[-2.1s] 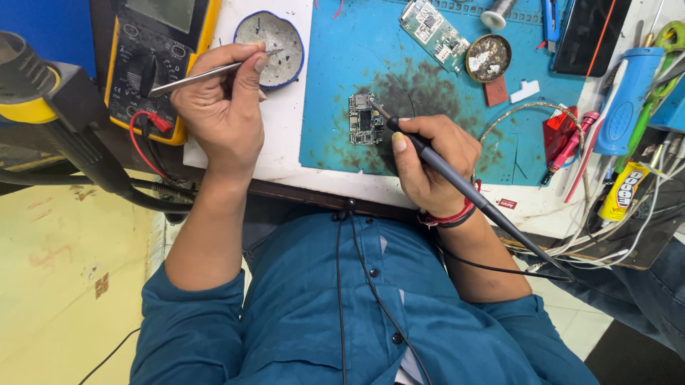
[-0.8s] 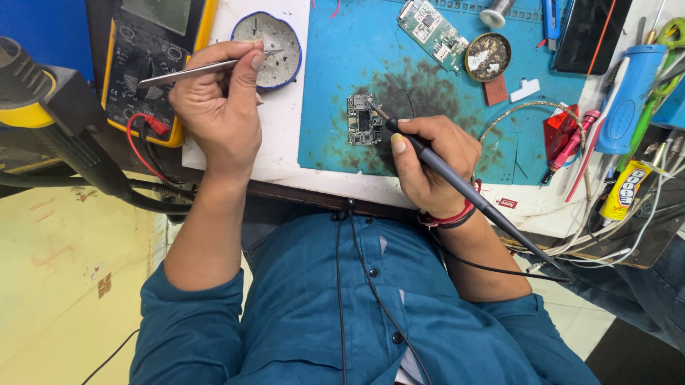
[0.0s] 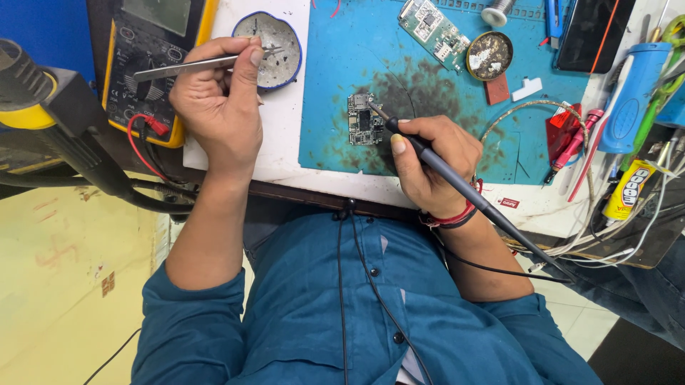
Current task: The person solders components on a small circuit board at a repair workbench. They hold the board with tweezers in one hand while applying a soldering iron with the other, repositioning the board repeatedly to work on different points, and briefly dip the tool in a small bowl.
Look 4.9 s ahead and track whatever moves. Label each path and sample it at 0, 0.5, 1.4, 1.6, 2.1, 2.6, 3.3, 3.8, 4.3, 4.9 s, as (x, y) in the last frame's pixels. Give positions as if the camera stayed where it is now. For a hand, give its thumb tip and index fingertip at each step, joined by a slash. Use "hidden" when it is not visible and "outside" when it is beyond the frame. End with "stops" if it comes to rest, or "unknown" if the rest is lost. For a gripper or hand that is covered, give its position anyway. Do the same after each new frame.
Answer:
metal tweezers: (204, 65) (199, 74) (320, 111) (319, 110) (310, 104) (315, 102) (315, 102) (316, 101) (321, 102) (323, 102)
left hand: (256, 50)/(247, 45) (257, 59)/(247, 53) (358, 109)/(355, 101) (359, 107)/(356, 101) (354, 103)/(349, 97) (358, 102)/(351, 99) (359, 103)/(352, 100) (360, 103)/(353, 100) (363, 105)/(357, 102) (364, 106)/(357, 103)
right hand: (397, 134)/(407, 125) (401, 132)/(409, 124) (404, 139)/(411, 135) (404, 137)/(412, 133) (407, 136)/(414, 134) (405, 139)/(412, 137) (403, 141)/(410, 141) (408, 140)/(427, 130) (394, 146)/(409, 139) (394, 145)/(410, 139)

